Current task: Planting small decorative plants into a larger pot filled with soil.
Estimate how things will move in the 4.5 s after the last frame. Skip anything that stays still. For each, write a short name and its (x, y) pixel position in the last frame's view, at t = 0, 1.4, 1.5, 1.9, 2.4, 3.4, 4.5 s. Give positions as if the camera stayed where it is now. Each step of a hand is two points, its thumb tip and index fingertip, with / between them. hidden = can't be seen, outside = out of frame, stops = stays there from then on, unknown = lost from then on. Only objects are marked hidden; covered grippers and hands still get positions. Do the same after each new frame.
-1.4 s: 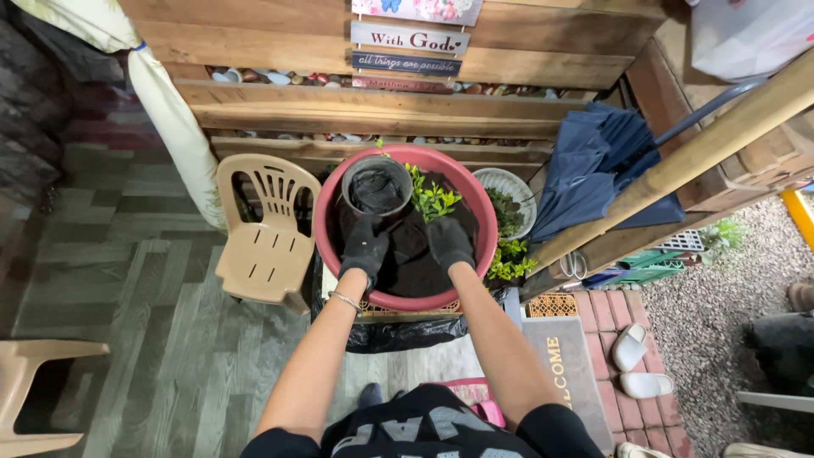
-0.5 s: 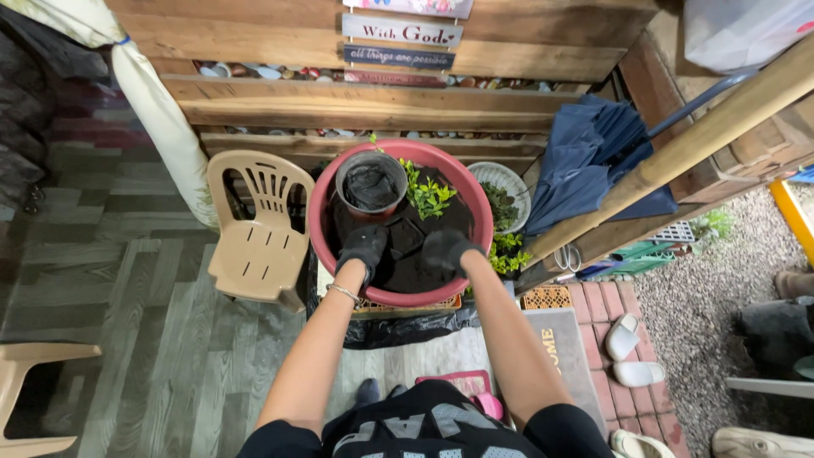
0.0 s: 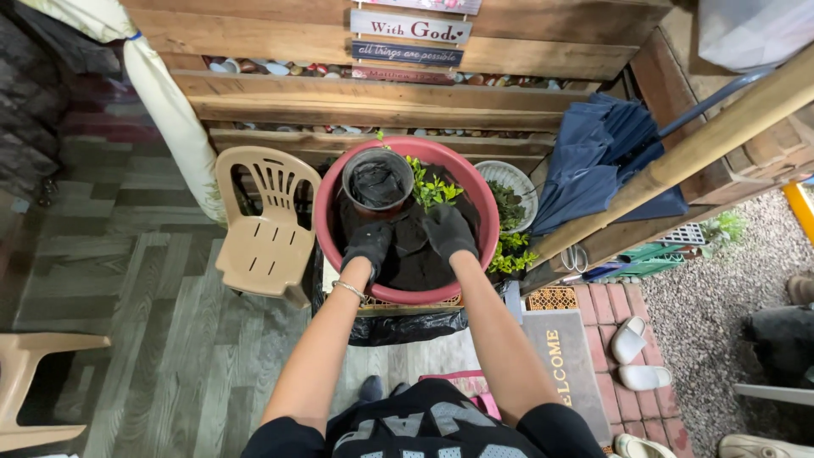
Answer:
left hand: (386, 227)/(389, 230) (389, 239)/(379, 235) (387, 235)/(380, 230) (389, 229)/(385, 226) (384, 228)/(385, 230) (386, 226)/(372, 229) (390, 224)/(374, 224)
right hand: (421, 218)/(423, 209) (413, 239)/(423, 240) (413, 236)/(421, 238) (407, 273)/(420, 277) (412, 284)/(408, 281) (413, 239)/(424, 243) (433, 203)/(437, 191)

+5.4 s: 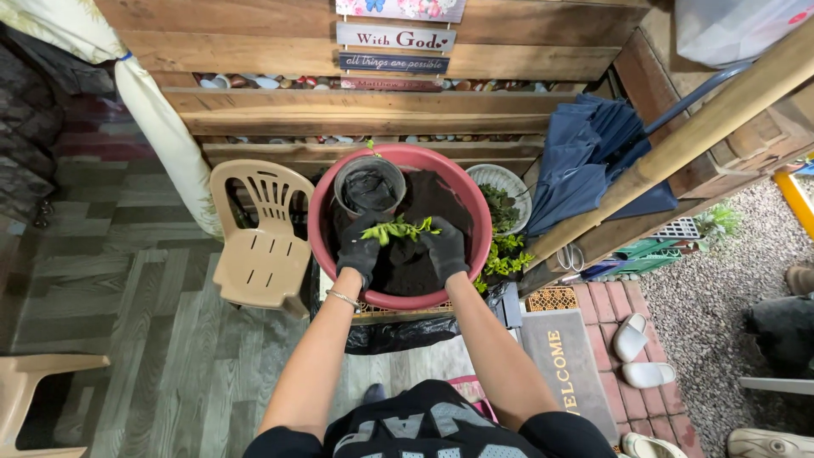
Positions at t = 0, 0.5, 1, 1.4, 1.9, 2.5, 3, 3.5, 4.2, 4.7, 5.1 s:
left hand: (382, 229)/(387, 220) (382, 229)/(378, 219) (384, 233)/(383, 222) (373, 231)/(372, 217) (362, 241)/(360, 226) (382, 248)/(385, 235) (382, 240)/(378, 237) (396, 247)/(386, 234) (392, 243)/(393, 234) (394, 246)/(396, 238) (373, 237)/(377, 224)
right hand: (419, 233)/(417, 224) (417, 236)/(423, 222) (414, 241)/(416, 229) (411, 243)/(410, 233) (412, 249)/(419, 233) (403, 255)/(411, 236) (404, 257)/(410, 250) (399, 247)/(403, 240) (403, 244)/(412, 234) (400, 245)/(408, 240) (412, 247)/(407, 239)

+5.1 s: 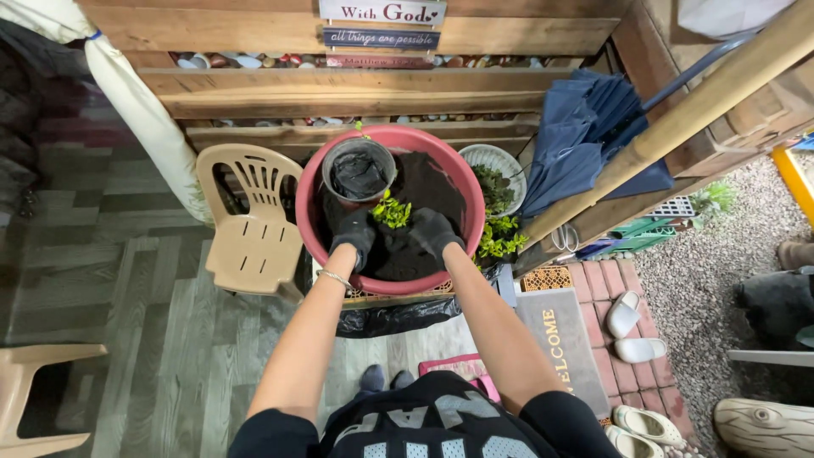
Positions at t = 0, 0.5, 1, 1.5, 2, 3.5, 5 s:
small green leafy plant cuttings: (392, 212) (392, 215) (390, 218) (390, 214) (390, 215) (389, 199) (390, 189)
left hand: (368, 225)/(372, 212) (379, 226)/(372, 221) (376, 222)/(372, 217) (384, 226)/(376, 212) (377, 223)/(368, 223) (378, 205)/(383, 197) (379, 200)/(391, 201)
right hand: (408, 235)/(403, 228) (410, 231)/(411, 231) (397, 238)/(398, 231) (392, 233)/(393, 222) (402, 235)/(401, 234) (410, 201)/(394, 197) (416, 205)/(400, 195)

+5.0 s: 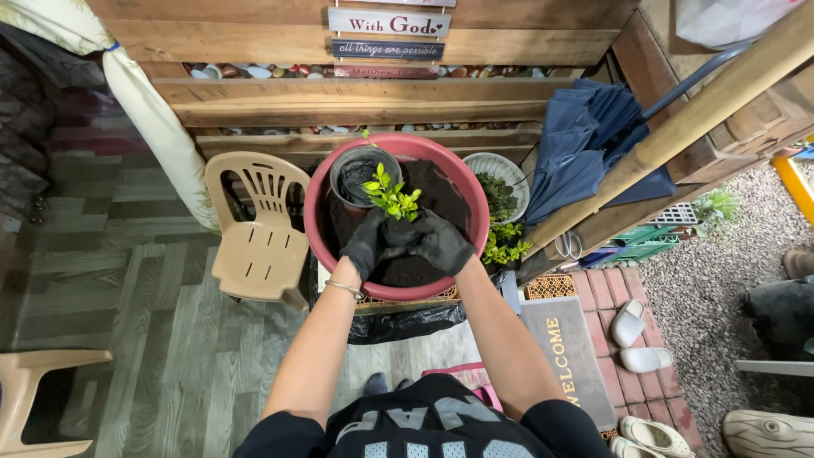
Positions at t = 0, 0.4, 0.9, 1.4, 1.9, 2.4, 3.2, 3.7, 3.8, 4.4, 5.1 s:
small green leafy plant cuttings: (393, 198) (403, 200) (398, 204) (394, 188) (385, 196) (389, 200) (383, 196) (400, 208) (392, 211) (407, 231) (396, 215)
left hand: (382, 209)/(394, 210) (397, 217)/(398, 208) (394, 222)/(389, 202) (395, 231)/(381, 193) (395, 222)/(389, 204) (394, 221)/(390, 203) (372, 208)/(379, 203) (388, 218)/(385, 203) (387, 215)/(387, 200) (400, 223)/(402, 210) (391, 224)/(395, 209)
right hand: (419, 215)/(402, 205) (410, 222)/(404, 210) (404, 226)/(397, 209) (402, 227)/(400, 200) (403, 226)/(398, 211) (407, 229)/(401, 220) (420, 212)/(406, 205) (413, 219)/(402, 206) (417, 217)/(406, 206) (416, 218)/(408, 209) (402, 230)/(401, 210)

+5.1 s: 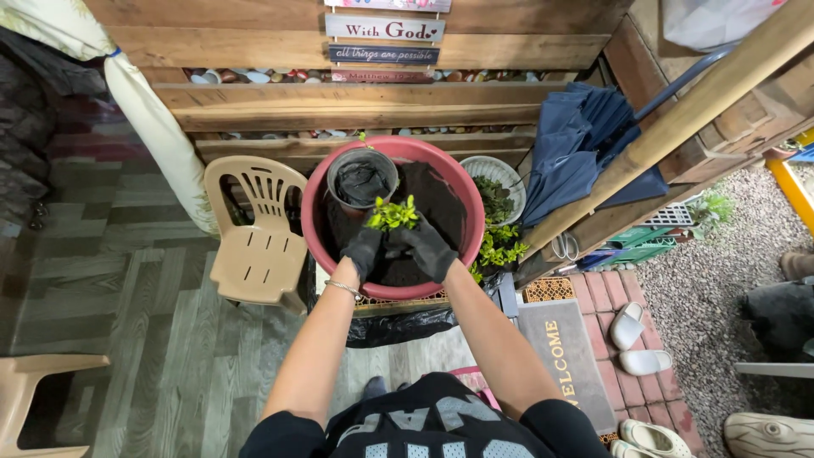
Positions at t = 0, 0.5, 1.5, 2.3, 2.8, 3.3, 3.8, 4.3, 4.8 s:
small green leafy plant cuttings: (393, 215) (383, 196) (387, 200) (378, 197) (383, 197) (390, 202) (384, 209) (395, 212) (397, 207)
left hand: (388, 224)/(391, 209) (367, 209)/(381, 206) (391, 221)/(388, 213) (370, 208)/(376, 198) (374, 211)/(375, 206) (372, 207)/(386, 221) (387, 228)/(384, 210) (378, 221)/(380, 217) (376, 211)/(373, 212)
right hand: (398, 229)/(397, 210) (406, 210)/(390, 202) (402, 224)/(399, 216) (388, 230)/(380, 215) (391, 232)/(391, 227) (400, 211)/(387, 219) (398, 227)/(394, 222) (414, 228)/(415, 228) (416, 231)/(417, 233)

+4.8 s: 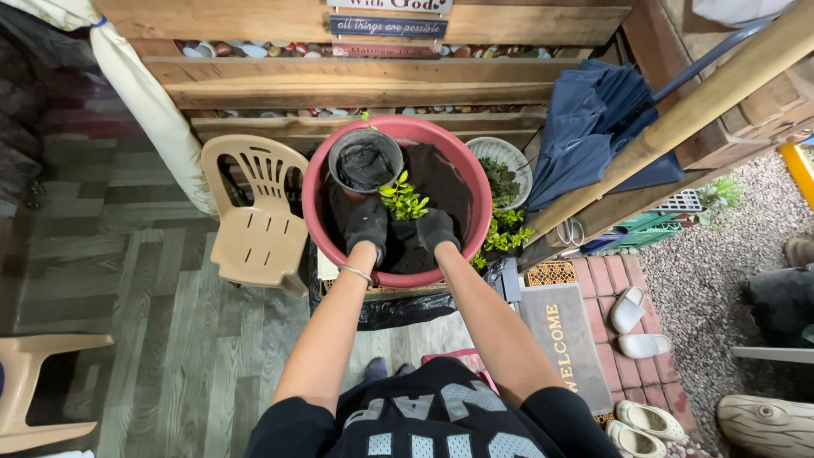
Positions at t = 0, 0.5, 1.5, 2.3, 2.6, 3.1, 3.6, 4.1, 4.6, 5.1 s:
small green leafy plant cuttings: (403, 200) (397, 190) (408, 210) (412, 213) (411, 208) (425, 198) (418, 201) (407, 207) stops
small black plastic nursery pot: (403, 228) (399, 221) (409, 234) (411, 238) (412, 240) (421, 235) (418, 238) stops
left hand: (382, 205)/(379, 205) (379, 201)/(382, 191) (398, 210)/(403, 200) (401, 214)/(407, 206) (401, 214)/(403, 207) (410, 223)/(402, 204) (411, 222)/(403, 205) (405, 223)/(401, 202) (391, 219)/(394, 204) (395, 220)/(389, 204)
right hand: (422, 224)/(423, 225) (419, 207)/(414, 205) (422, 216)/(414, 201) (417, 220)/(412, 211) (423, 217)/(424, 220) (438, 214)/(440, 215) (428, 218)/(427, 213) (422, 219)/(422, 201) (423, 220)/(416, 215) (425, 229)/(418, 231)

